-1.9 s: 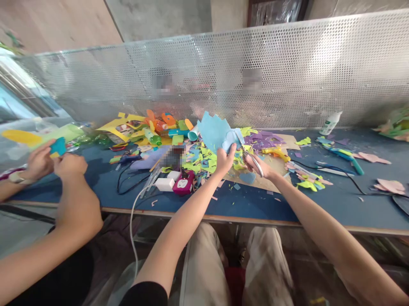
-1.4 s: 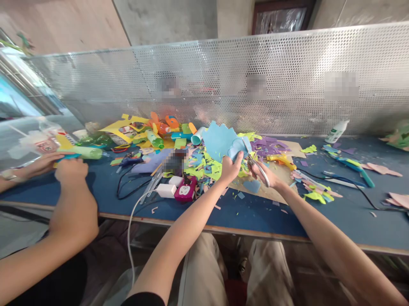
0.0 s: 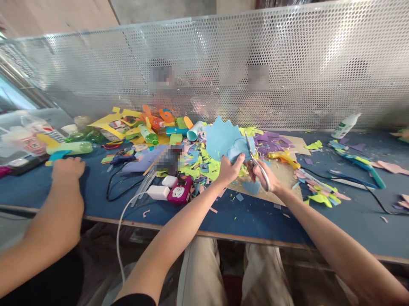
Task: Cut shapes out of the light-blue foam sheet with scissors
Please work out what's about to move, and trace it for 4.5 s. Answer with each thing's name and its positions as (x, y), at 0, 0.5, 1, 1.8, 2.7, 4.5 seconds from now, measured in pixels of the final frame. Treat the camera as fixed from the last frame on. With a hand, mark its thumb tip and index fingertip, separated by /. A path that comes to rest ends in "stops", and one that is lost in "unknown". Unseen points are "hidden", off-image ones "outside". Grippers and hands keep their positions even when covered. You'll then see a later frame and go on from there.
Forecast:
metal scissors: (257, 163) (249, 170) (252, 168) (255, 165) (253, 173) (256, 168)
right hand: (253, 168)/(251, 173) (242, 174)/(248, 175) (249, 173)/(246, 175) (251, 170)/(252, 174) (246, 177)/(251, 177) (257, 176)/(253, 181)

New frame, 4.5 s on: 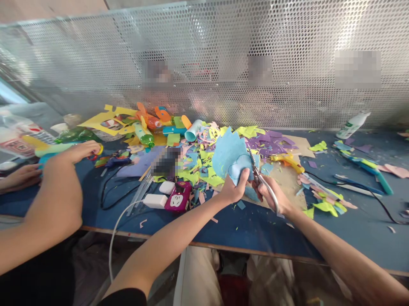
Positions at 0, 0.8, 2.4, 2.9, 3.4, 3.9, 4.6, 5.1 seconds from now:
light-blue foam sheet: hidden (236, 153) (245, 151) (237, 152) (239, 149) (244, 149) (242, 149) (241, 154)
right hand: (262, 188)/(256, 191) (254, 183)/(259, 189) (258, 177)/(260, 184) (256, 185)/(257, 190) (259, 185)/(255, 191) (259, 185)/(256, 190) (259, 186)/(261, 187) (257, 181)/(263, 189)

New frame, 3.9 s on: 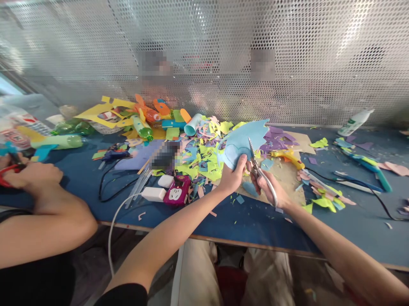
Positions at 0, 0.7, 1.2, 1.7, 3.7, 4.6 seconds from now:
light-blue foam sheet: (244, 142) (243, 142) (241, 147) (245, 151) (243, 152) (249, 153)
left hand: (246, 156)/(247, 171) (247, 156)/(238, 168) (238, 150)/(237, 161) (241, 154)/(241, 156) (242, 152)/(237, 137) (246, 157)/(247, 154)

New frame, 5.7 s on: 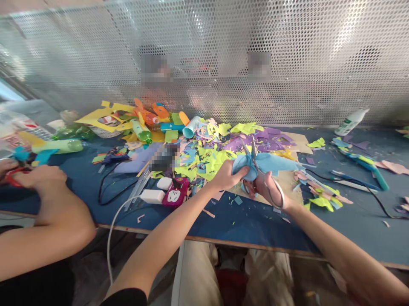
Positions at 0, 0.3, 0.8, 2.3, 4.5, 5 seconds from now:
metal scissors: (260, 171) (259, 171) (259, 170) (278, 148) (262, 163) (273, 157)
light-blue foam sheet: (265, 163) (268, 162) (264, 162) (262, 154) (241, 138) (241, 138)
small light-blue foam cutout: hidden hidden hidden (238, 163) (247, 164) (260, 159)
left hand: (251, 168)/(242, 176) (250, 167)/(243, 176) (247, 163)/(239, 171) (245, 162)/(246, 162) (251, 170)/(244, 162) (181, 152)/(167, 148)

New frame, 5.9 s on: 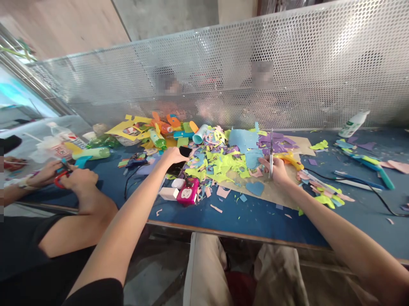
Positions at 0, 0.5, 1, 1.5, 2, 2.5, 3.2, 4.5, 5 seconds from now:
metal scissors: (271, 158) (272, 157) (271, 158) (271, 158) (270, 157) (270, 157) (275, 156) (275, 159) (286, 155)
small light-blue foam cutout: (261, 162) (261, 161) (261, 161) (261, 161) (260, 161) (260, 161) (256, 156) (251, 155) (254, 157)
left hand: (190, 161)/(180, 156) (189, 162)/(179, 161) (189, 161)/(179, 160) (189, 161)/(179, 160) (189, 161)/(179, 160) (190, 162)/(180, 159) (259, 159)/(257, 159) (250, 162)/(250, 159) (240, 156)/(242, 152)
right hand: (260, 159)/(265, 165) (261, 159)/(265, 165) (260, 160)/(266, 166) (260, 160)/(266, 166) (260, 160)/(264, 166) (259, 160)/(263, 165) (263, 157)/(267, 164) (264, 158)/(257, 161) (264, 158)/(264, 151)

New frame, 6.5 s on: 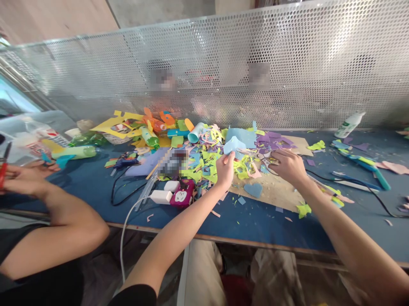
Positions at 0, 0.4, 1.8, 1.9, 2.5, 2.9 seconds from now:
left hand: (234, 153)/(237, 160) (235, 153)/(238, 161) (230, 151)/(231, 159) (229, 151)/(231, 158) (234, 151)/(231, 167) (234, 151)/(233, 165)

